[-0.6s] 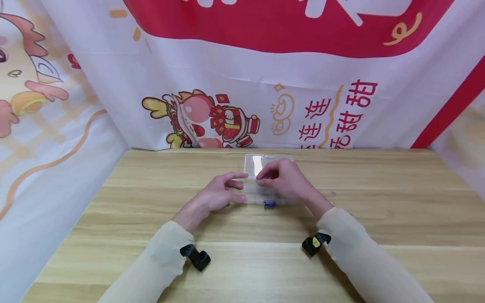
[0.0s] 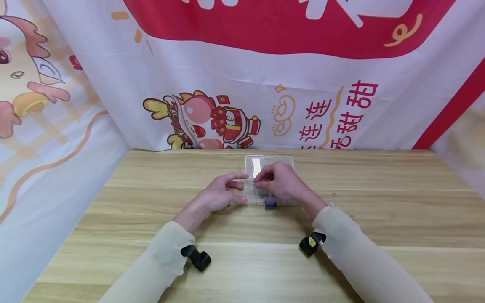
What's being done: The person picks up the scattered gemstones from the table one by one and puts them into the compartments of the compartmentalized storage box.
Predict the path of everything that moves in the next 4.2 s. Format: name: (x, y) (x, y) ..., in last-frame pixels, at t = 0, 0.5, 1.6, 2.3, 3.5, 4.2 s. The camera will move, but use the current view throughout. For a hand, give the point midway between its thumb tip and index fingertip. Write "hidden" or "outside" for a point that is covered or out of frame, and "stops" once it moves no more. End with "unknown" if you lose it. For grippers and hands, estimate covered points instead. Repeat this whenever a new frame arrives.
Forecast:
right hand: (251, 185) (251, 185) (251, 185) (253, 183) (327, 192) (327, 194)

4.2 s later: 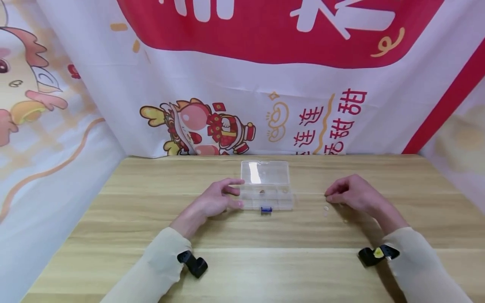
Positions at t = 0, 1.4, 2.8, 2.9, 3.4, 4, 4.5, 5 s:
small grayish gemstone: (327, 198) (301, 188) (289, 196) stops
right hand: (321, 197) (299, 187) (286, 197) stops

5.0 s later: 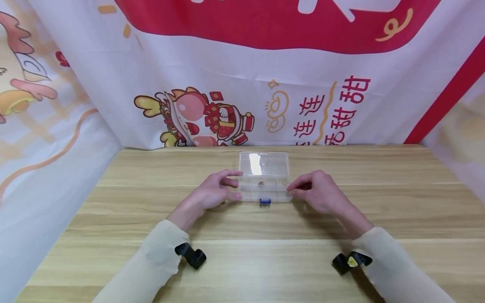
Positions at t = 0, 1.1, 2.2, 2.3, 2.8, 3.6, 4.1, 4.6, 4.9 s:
small white gemstone: hidden (327, 201) (327, 201) (327, 201) (323, 195) (318, 185) (305, 182) (296, 182) (288, 183)
right hand: (286, 192) (309, 186) (320, 199) (321, 199) (319, 195) (315, 185) (302, 182) (293, 182) (285, 183)

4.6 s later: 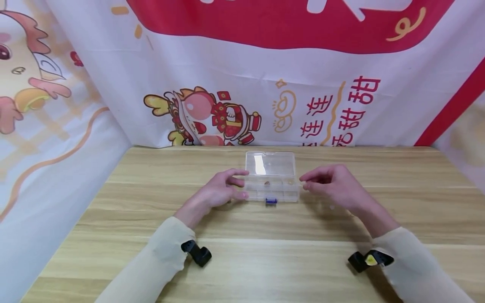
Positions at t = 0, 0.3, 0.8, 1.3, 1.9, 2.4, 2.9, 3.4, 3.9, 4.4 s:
small white gemstone: (302, 183) (294, 184) (285, 188) (283, 189) (282, 189) (282, 190) (281, 196) stops
right hand: (299, 183) (291, 184) (281, 188) (279, 189) (279, 189) (279, 190) (284, 185) (317, 193) (324, 203) (325, 207)

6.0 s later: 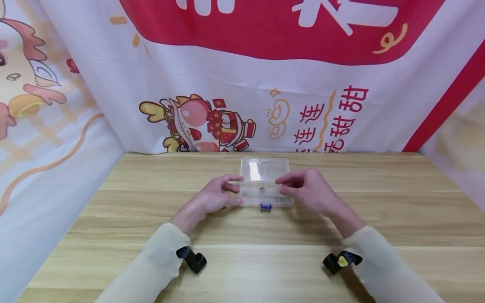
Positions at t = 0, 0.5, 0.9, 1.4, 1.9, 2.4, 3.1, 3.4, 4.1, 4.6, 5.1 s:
small pale gemstone: (278, 185) (266, 189) (263, 191) (263, 192) (263, 192) (263, 193) (264, 199) stops
right hand: (275, 186) (263, 190) (262, 193) (260, 193) (260, 193) (260, 193) (261, 195) (268, 190) (314, 193) (336, 209) (340, 219)

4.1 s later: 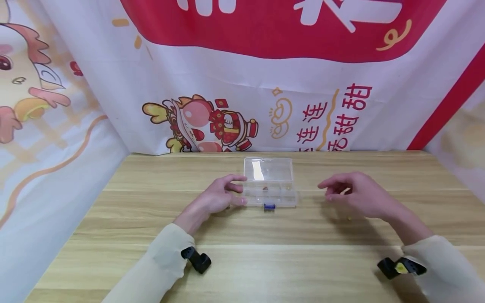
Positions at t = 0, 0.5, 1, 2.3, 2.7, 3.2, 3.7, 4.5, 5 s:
small yellow gemstone: (349, 218) (349, 218) (352, 217) (304, 188) (285, 187) (262, 189) (256, 193) stops
right hand: (318, 193) (340, 209) (345, 218) (300, 190) (281, 187) (259, 189) (251, 193) stops

